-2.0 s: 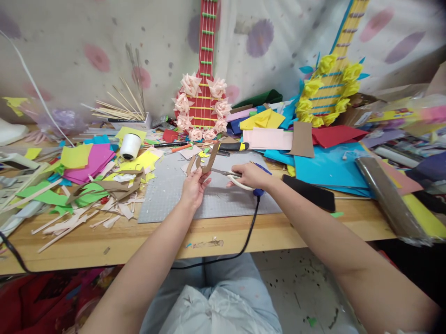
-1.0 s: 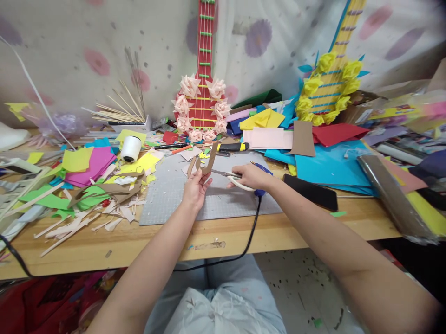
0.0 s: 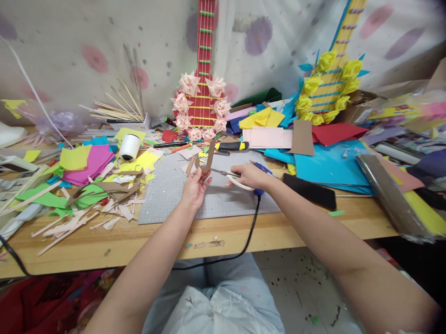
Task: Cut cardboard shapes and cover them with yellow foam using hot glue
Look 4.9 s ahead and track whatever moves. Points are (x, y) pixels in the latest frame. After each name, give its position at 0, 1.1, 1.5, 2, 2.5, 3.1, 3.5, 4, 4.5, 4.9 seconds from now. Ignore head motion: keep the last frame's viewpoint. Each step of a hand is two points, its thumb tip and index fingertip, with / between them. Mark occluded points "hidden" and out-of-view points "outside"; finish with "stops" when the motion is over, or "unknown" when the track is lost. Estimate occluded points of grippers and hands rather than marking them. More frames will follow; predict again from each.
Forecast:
white-handled scissors: (231, 176) (230, 176) (230, 176) (231, 176) (217, 155) (221, 165) (239, 171) (232, 176) stops
hook-shaped brown cardboard piece: (209, 161) (208, 160) (209, 160) (206, 158) (202, 163) (206, 170) (195, 152) (205, 157) stops
left hand: (202, 168)/(202, 167) (201, 167)/(201, 166) (201, 168)/(202, 167) (197, 169)/(199, 168) (199, 172)/(192, 177) (207, 169)/(203, 172) (196, 164)/(194, 166) (203, 169)/(201, 170) stops
right hand: (225, 185)/(236, 181) (223, 183)/(235, 181) (223, 183)/(235, 181) (227, 183)/(237, 181) (207, 171)/(213, 162) (205, 166)/(212, 169) (233, 178)/(238, 180) (230, 186)/(239, 184) stops

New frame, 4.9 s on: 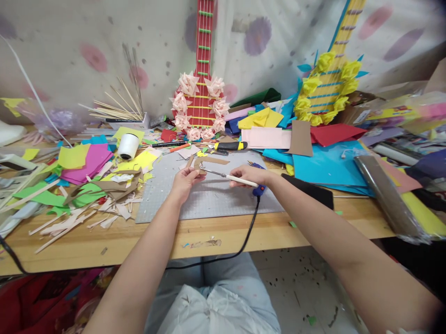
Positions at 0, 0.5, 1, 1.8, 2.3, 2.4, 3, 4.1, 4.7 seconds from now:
white-handled scissors: (230, 177) (228, 177) (228, 176) (229, 174) (229, 173) (229, 173) (230, 170) (214, 166) (217, 167)
hook-shaped brown cardboard piece: (203, 160) (203, 159) (201, 157) (203, 157) (203, 156) (203, 156) (201, 153) (204, 174) (210, 178)
right hand: (228, 186)/(239, 184) (225, 186)/(237, 185) (226, 185)/(236, 184) (225, 184)/(238, 180) (225, 183)/(238, 179) (225, 183)/(237, 180) (227, 180)/(238, 178) (204, 180)/(211, 171) (209, 183)/(214, 174)

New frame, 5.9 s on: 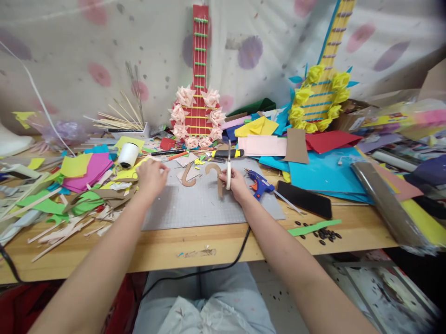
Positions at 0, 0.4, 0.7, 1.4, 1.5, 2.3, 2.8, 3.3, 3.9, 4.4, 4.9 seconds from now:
white-handled scissors: (229, 167) (228, 169) (230, 169) (217, 176) (221, 179) (231, 181) stops
hook-shaped brown cardboard piece: (218, 173) (217, 174) (218, 169) (201, 179) (201, 176) (209, 183) stops
left hand: (169, 170)/(167, 172) (130, 179)/(123, 181) (164, 174)/(160, 169) (196, 176)/(193, 173) (196, 177)/(192, 173) (197, 183)/(191, 181) stops
right hand: (217, 175)/(223, 173) (216, 177)/(222, 174) (217, 172)/(221, 172) (211, 186)/(216, 184) (215, 189)/(221, 185) (230, 193)/(239, 184) (230, 189)/(238, 180) (231, 189)/(239, 180) (229, 190)/(238, 181) stops

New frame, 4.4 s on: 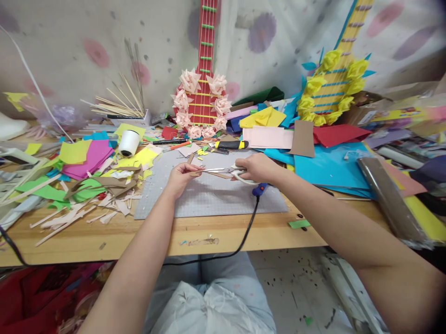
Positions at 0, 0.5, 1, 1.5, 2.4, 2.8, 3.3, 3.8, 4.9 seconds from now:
hook-shaped brown cardboard piece: (214, 174) (214, 177) (213, 176) (213, 178) (213, 178) (213, 179) (208, 173) (210, 169) (201, 162)
left hand: (202, 174)/(195, 172) (202, 175)/(196, 173) (202, 175)/(195, 173) (202, 176)/(195, 174) (202, 177)/(195, 175) (203, 177)/(197, 175) (203, 176)/(197, 174) (205, 176)/(202, 170) (193, 160)/(189, 170)
right hand: (233, 179)/(241, 171) (232, 181)/(241, 172) (232, 179)/(240, 170) (231, 182)/(240, 173) (231, 183)/(240, 173) (231, 182)/(240, 173) (230, 179)/(239, 173) (227, 174)/(230, 171) (227, 172)/(227, 165)

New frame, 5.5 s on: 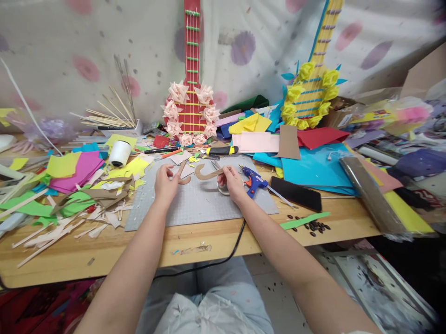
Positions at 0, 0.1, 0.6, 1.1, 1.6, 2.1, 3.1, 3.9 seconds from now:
hook-shaped brown cardboard piece: (206, 176) (205, 179) (204, 176) (192, 181) (191, 186) (192, 186) (198, 176) (197, 179)
hook-shaped brown cardboard piece: (180, 173) (180, 172) (179, 163) (189, 183) (189, 189) (192, 188) (198, 176) (196, 180)
bright yellow rectangular sheet: (132, 168) (132, 168) (132, 168) (132, 168) (132, 168) (132, 168) (143, 162) (123, 153)
left hand: (181, 172)/(177, 168) (182, 172)/(177, 165) (181, 168)/(181, 166) (197, 171)/(198, 172) (197, 180)/(200, 178) (199, 179)/(202, 179) (142, 168)/(142, 167) (121, 148)/(116, 140)
right hand: (222, 166)/(222, 172) (221, 166)/(221, 172) (215, 168)/(216, 171) (193, 161)/(200, 168) (199, 171)/(202, 166) (204, 171)/(204, 164) (210, 165)/(215, 162) (208, 167)/(212, 163)

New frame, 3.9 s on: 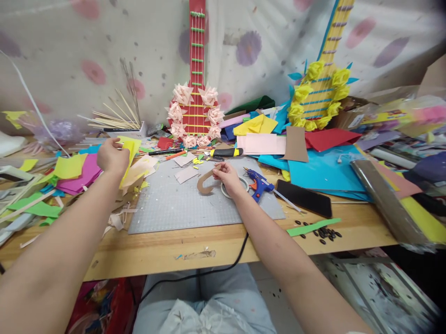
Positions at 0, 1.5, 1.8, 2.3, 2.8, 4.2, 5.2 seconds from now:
bright yellow rectangular sheet: (128, 156) (166, 172) (166, 172) (166, 172) (161, 167) (138, 172) (138, 172)
small yellow foam piece: (70, 166) (65, 165) (121, 169) (197, 175) (195, 186) (190, 181) (192, 183)
left hand: (126, 150)/(121, 142) (73, 164)/(65, 155) unknown
right hand: (213, 170)/(216, 166) (213, 171)/(214, 167) (203, 174)/(204, 170) (213, 171)/(216, 166) (210, 175)/(210, 171) (212, 169)/(215, 166) (219, 164)/(222, 169)

